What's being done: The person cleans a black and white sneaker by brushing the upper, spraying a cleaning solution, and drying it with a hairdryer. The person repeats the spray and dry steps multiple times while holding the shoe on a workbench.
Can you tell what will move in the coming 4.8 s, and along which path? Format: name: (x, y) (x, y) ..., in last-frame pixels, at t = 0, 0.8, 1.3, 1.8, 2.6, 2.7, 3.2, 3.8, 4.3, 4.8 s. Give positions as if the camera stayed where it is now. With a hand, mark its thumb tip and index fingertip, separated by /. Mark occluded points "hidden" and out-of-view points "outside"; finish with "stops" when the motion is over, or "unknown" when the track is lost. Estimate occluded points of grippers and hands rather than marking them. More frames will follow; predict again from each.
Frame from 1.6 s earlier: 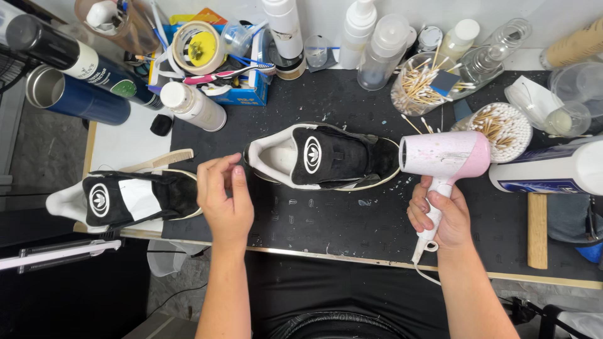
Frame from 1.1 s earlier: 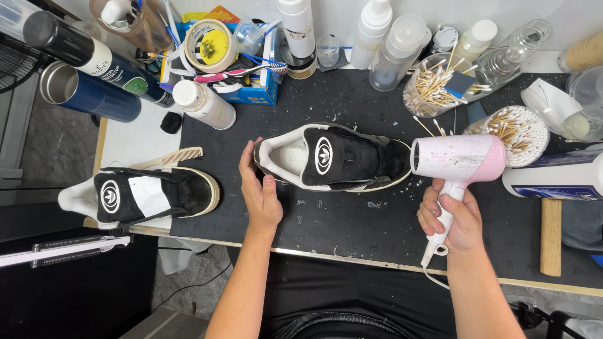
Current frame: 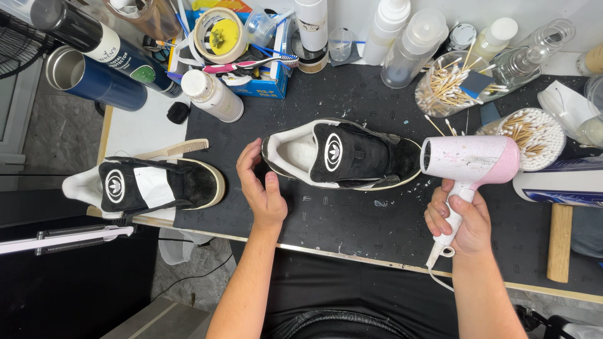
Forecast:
pink and white hair dryer: (469, 164) (468, 164) (470, 164) (469, 164) (469, 164) (469, 165) (469, 164) (469, 164) (465, 164) (471, 190)
right hand: (457, 199)/(446, 189) (457, 198)/(446, 189) (457, 198)/(447, 189) (458, 199)/(446, 189) (458, 199)/(447, 190) (458, 199)/(447, 190) (458, 199)/(447, 189) (458, 199)/(447, 189) (457, 203)/(444, 186) (457, 222)/(468, 213)

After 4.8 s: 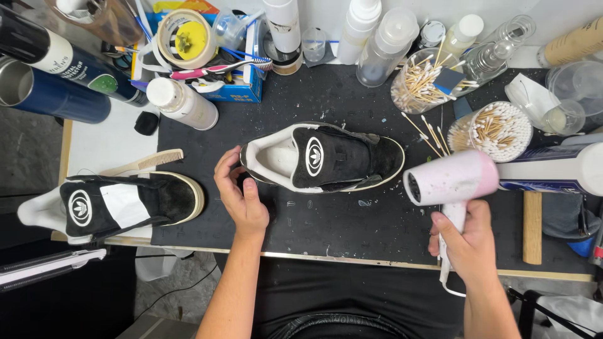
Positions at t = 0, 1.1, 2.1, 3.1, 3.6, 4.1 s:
black and white sneaker with plain black tongue: (323, 158) (341, 167) (316, 172) (326, 170) (330, 172) (334, 172)
left hand: (250, 178)/(235, 154) (340, 188)/(323, 122) (336, 166)/(305, 126) (330, 174)/(350, 154) stops
right hand: (441, 214)/(451, 204) (573, 265)/(597, 242) (511, 243)/(526, 243) (341, 193)/(353, 157) (356, 172)/(357, 169) (371, 179)/(375, 168)

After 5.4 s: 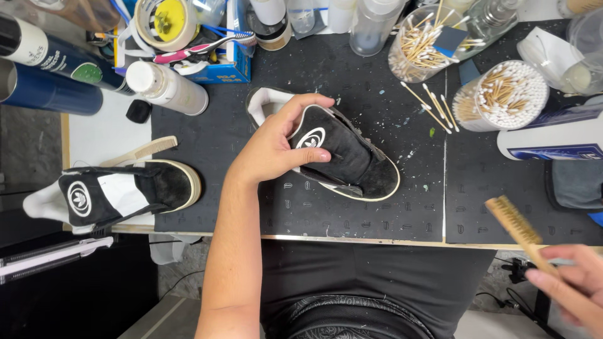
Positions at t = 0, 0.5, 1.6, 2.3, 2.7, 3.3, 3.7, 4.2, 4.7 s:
black and white sneaker with plain black tongue: (328, 148) (323, 158) (323, 161) (325, 161) (325, 162) (333, 157) (326, 157) (330, 152) (329, 150)
wooden shoe brush: (524, 237) (386, 156) (374, 133) (401, 167) (387, 178) (462, 199) (593, 215) (581, 193) (547, 197)
left hand: (328, 161)/(330, 104) (326, 157)/(341, 115) (333, 153)/(351, 122) (337, 153)/(354, 129) (336, 153)/(355, 126) (340, 153)/(352, 120) (330, 143)/(326, 118) (315, 131)/(304, 113) (313, 176)/(284, 132)
right hand: (536, 264)/(534, 252) (392, 166)/(389, 125) (369, 159)/(358, 129) (389, 195)/(369, 166) (384, 193)/(371, 162) (457, 208)/(460, 177) (559, 226)/(593, 232) (562, 183)/(587, 172) (569, 182)/(578, 170)

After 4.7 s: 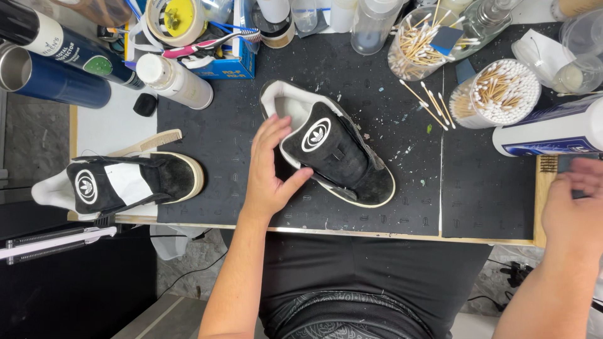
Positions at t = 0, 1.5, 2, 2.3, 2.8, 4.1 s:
black and white sneaker with plain black tongue: (330, 146) (328, 126) stops
white spray bottle with blue label: (558, 131) (472, 191) (402, 242) (400, 242) (424, 251) (410, 243)
left hand: (314, 171)/(287, 128) (330, 158)/(278, 114) (329, 161)/(277, 112) (314, 158)/(275, 115) (308, 152)/(275, 116) (310, 151)/(277, 116)
right hand: (563, 185)/(571, 173) (464, 188)/(491, 129) (380, 225)/(369, 186) (381, 222)/(372, 182) (402, 226)/(392, 194) (391, 224)/(381, 189)

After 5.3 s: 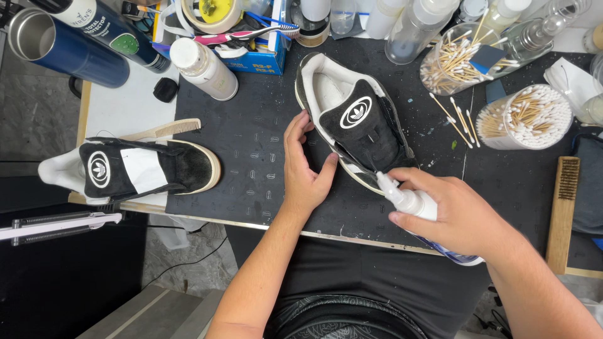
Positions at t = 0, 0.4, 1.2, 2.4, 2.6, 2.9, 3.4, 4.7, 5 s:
white spray bottle with blue label: (438, 229) (454, 238) (455, 230) (428, 214) (431, 214) (437, 216) (423, 215) (412, 199) (419, 197)
left hand: (333, 155)/(305, 114) (335, 154)/(308, 116) (336, 154)/(309, 115) (336, 155)/(310, 114) (335, 156)/(311, 115) (335, 155)/(310, 114) (336, 156)/(310, 115) (309, 151)/(311, 153) (310, 152)/(312, 153)
right hand: (391, 222)/(384, 180) (406, 224)/(398, 185) (416, 214)/(405, 179) (388, 206)/(385, 166) (391, 199)/(389, 161) (401, 198)/(394, 164) (385, 202)/(378, 164) (362, 165)/(351, 141) (372, 152)/(358, 132)

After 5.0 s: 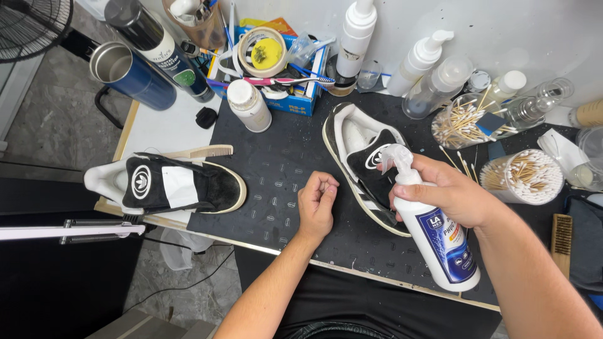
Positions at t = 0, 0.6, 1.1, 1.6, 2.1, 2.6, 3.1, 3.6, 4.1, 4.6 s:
white spray bottle with blue label: (437, 234) (446, 227) (456, 221) (462, 223) (462, 235) (463, 237) (460, 246) (448, 259) (452, 247) (461, 254)
left hand: (333, 185)/(334, 187) (332, 184)/(334, 186) (330, 183)/(332, 186) (328, 182)/(329, 182) (368, 137)/(372, 135) (367, 145)/(383, 133) (319, 148)/(326, 138) (312, 176)/(315, 177) stops
right hand: (397, 190)/(382, 172) (408, 177)/(395, 163) (412, 168)/(398, 157) (420, 167)/(402, 154) (431, 182)/(410, 163) (438, 183)/(414, 164) (434, 195)/(412, 176) (423, 214)/(404, 190) (426, 213)/(412, 184) (433, 222)/(415, 193)

